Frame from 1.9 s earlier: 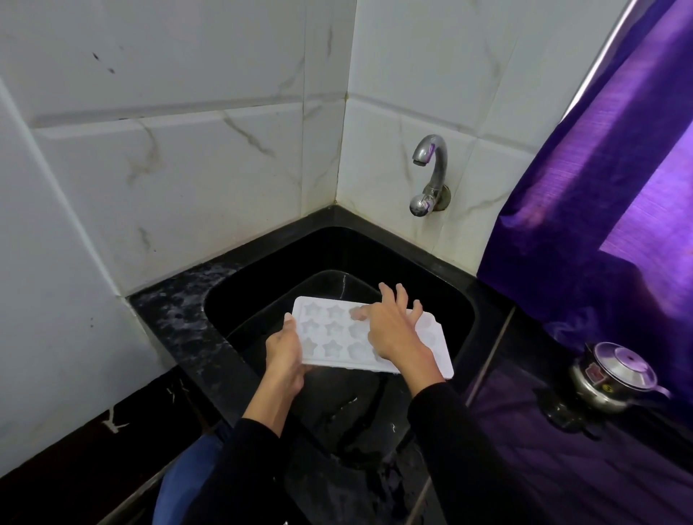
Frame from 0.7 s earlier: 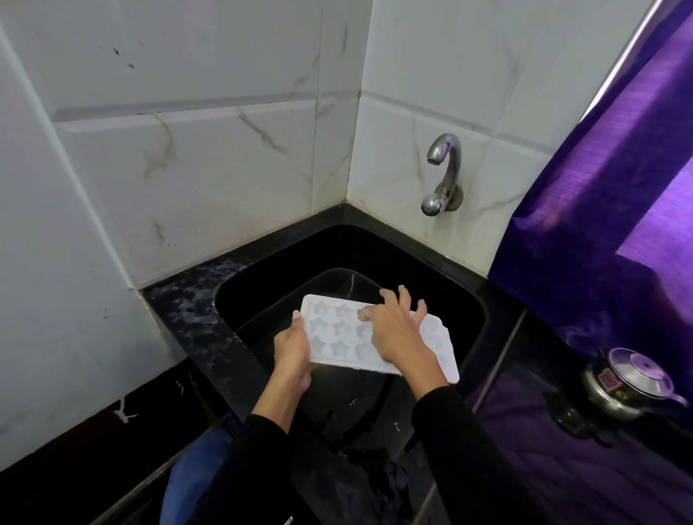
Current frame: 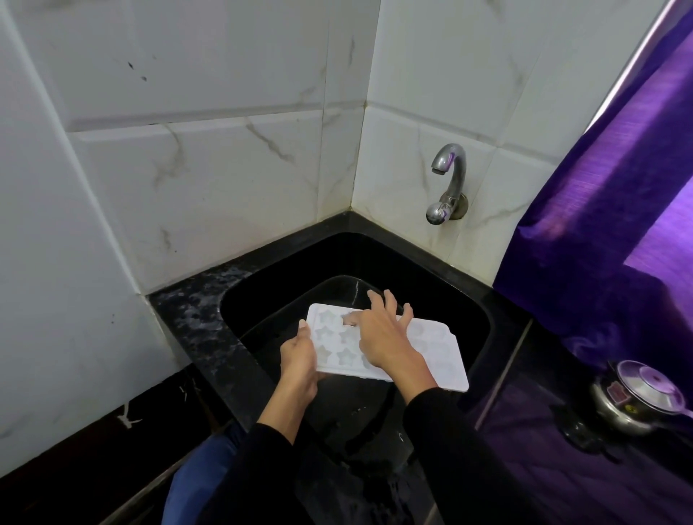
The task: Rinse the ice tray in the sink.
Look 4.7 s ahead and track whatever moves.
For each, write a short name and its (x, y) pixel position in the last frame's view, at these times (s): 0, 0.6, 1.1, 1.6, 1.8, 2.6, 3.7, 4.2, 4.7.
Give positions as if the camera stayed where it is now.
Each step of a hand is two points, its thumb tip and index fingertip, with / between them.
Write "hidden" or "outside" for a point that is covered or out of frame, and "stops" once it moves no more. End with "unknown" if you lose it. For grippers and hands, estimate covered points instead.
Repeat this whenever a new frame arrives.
white ice tray: (384, 345) (386, 347) (384, 346) (385, 346) (384, 347) (372, 340) stops
left hand: (303, 322)/(323, 333) (306, 322)/(326, 333) (306, 322)/(326, 332) (304, 323)/(327, 333) (304, 323)/(325, 333) (293, 319)/(313, 330) stops
right hand: (374, 336)/(344, 313) (372, 332)/(349, 315) (363, 329)/(341, 305) (351, 333)/(326, 312) (347, 337)/(324, 312) (462, 364)/(429, 334) (457, 376)/(421, 333) (439, 372)/(400, 336) (437, 368)/(399, 339)

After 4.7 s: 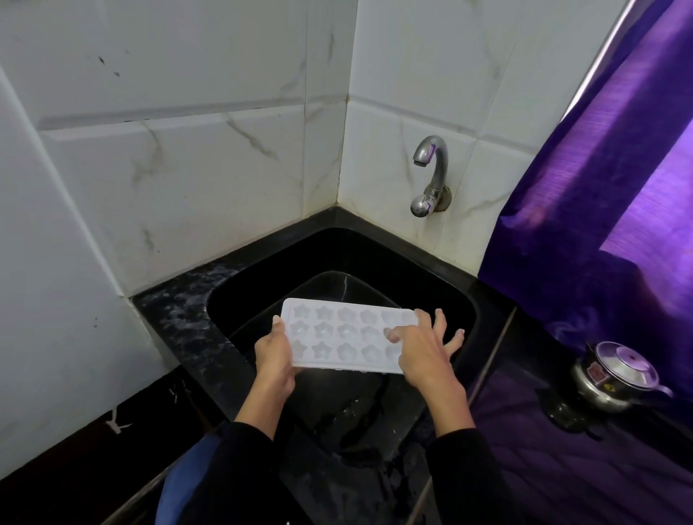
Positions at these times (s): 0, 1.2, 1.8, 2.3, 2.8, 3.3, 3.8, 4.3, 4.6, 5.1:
white ice tray: (358, 334) (361, 334) (365, 335) (368, 334) (369, 335) (369, 335) (366, 331) (367, 335) (371, 335) (375, 340)
left hand: (279, 317)/(300, 328) (280, 315)/(303, 324) (283, 316)/(304, 328) (286, 315)/(308, 326) (288, 316)/(310, 325) (290, 315)/(310, 328) (287, 312)/(306, 322) (287, 315)/(307, 326) (289, 316)/(310, 327) (293, 317)/(316, 328)
right hand: (424, 357)/(386, 330) (407, 357)/(367, 331) (407, 355)/(371, 326) (404, 347)/(373, 320) (392, 351)/(352, 323) (391, 346)/(352, 324) (388, 346)/(350, 322) (387, 349)/(355, 315) (359, 349)/(327, 319) (359, 348)/(333, 325)

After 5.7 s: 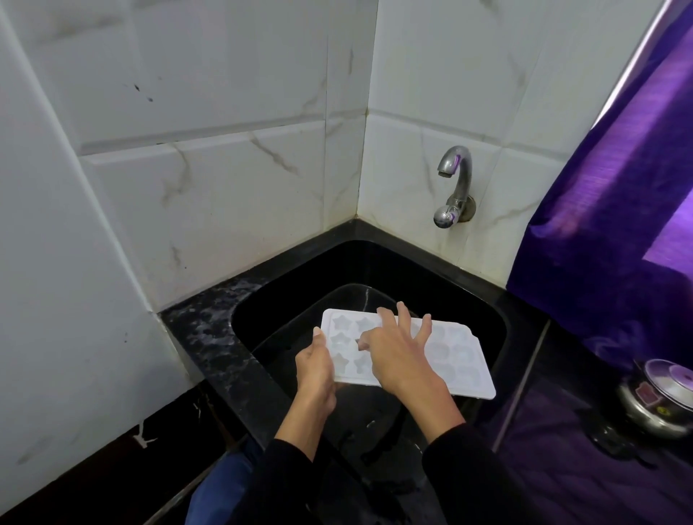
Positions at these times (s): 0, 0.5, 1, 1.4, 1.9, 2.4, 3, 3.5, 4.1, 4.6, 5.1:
white ice tray: (404, 351) (398, 348) (398, 349) (400, 350) (400, 352) (401, 350) (390, 343) (376, 338) (368, 337) (372, 340) (379, 342)
left hand: (318, 329)/(340, 339) (316, 328)/(338, 340) (315, 331)/(336, 341) (315, 330)/(337, 341) (315, 332)/(337, 342) (313, 330)/(335, 339) (307, 325)/(328, 336) (295, 321)/(314, 330) (288, 323)/(306, 330) (291, 323)/(310, 332) (299, 325)/(317, 334)
right hand: (384, 354)/(360, 335) (389, 351)/(358, 335) (382, 352)/(358, 341) (377, 355)/(345, 332) (355, 359)/(334, 336) (344, 359)/(330, 333) (411, 338)/(372, 309) (460, 359)/(442, 352) (462, 376)/(428, 352) (462, 386)/(429, 365) (449, 382)/(415, 356)

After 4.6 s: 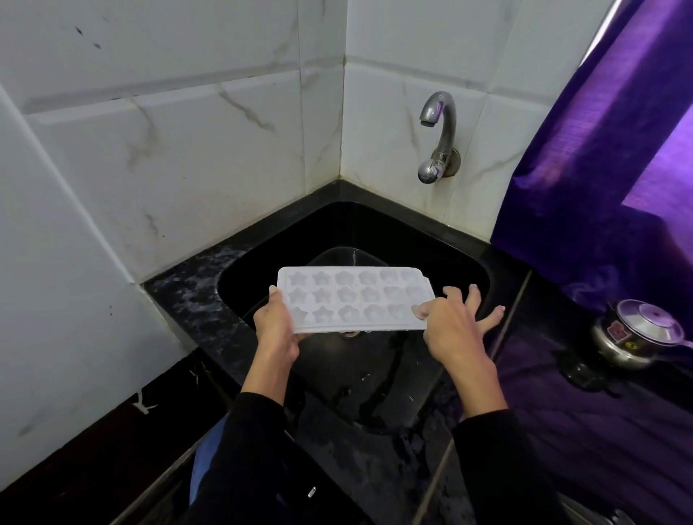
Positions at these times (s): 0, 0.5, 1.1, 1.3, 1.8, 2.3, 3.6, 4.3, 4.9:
white ice tray: (358, 298) (366, 299) (368, 301) (368, 303) (371, 304) (375, 304) stops
left hand: (277, 285)/(297, 293) (285, 286)/(303, 294) (286, 285)/(306, 294) (286, 287)/(306, 296) (288, 287)/(309, 297) stops
right hand: (446, 335)/(415, 318) (434, 332)/(401, 310) (436, 339)/(403, 322) (436, 339)/(404, 317) (434, 336)/(407, 321) (444, 338)/(411, 317) (424, 342)/(387, 324) (419, 336)/(387, 320) (424, 339)/(390, 310)

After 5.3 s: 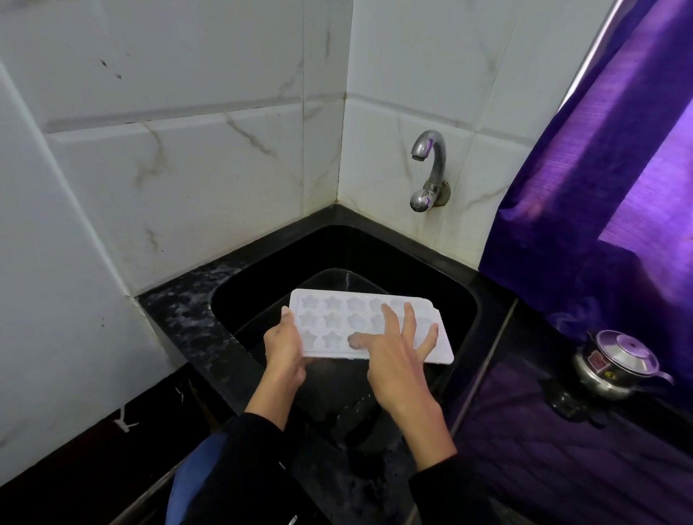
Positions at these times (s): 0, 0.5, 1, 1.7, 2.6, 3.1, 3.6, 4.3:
white ice tray: (368, 325) (365, 325) (368, 326) (375, 327) (385, 333) (382, 335) (374, 333) (387, 322)
left hand: (287, 308)/(306, 319) (284, 308)/(305, 319) (287, 308)/(308, 319) (294, 310)/(317, 320) (303, 313)/(327, 325) (301, 313)/(324, 325) (297, 314)/(317, 324) (313, 340)/(332, 357)
right hand: (397, 364)/(351, 333) (394, 367)/(351, 332) (394, 364)/(353, 335) (369, 360)/(338, 332) (350, 359)/(316, 339) (359, 355)/(328, 331) (427, 325)/(423, 336) (435, 286)/(427, 303)

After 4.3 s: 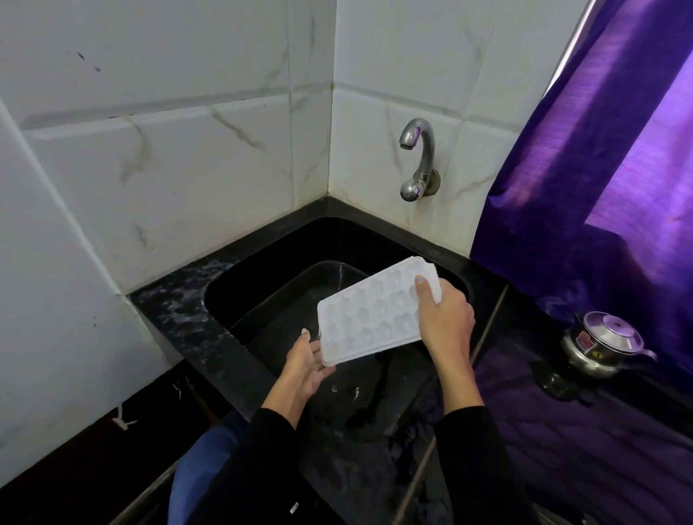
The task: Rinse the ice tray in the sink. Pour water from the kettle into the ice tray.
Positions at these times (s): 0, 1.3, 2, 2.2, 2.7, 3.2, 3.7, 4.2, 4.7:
white ice tray: (379, 311) (356, 312) (357, 328) (366, 339) (465, 376) (571, 440) (572, 454) stops
left hand: (307, 331)/(327, 348) (322, 336)/(329, 359) (310, 330)/(315, 354) (310, 336)/(312, 353) (384, 327)/(395, 336) (495, 382)/(489, 379) (491, 393)/(484, 388) (590, 387)/(562, 356) (605, 380)/(571, 346)
right hand: (425, 273)/(418, 291) (370, 291)/(378, 269) (389, 315)/(400, 298) (401, 335)/(414, 324) (561, 417)/(567, 423) (673, 497)/(676, 504) (668, 501)/(675, 510) (650, 378)/(670, 382) (619, 347)/(635, 370)

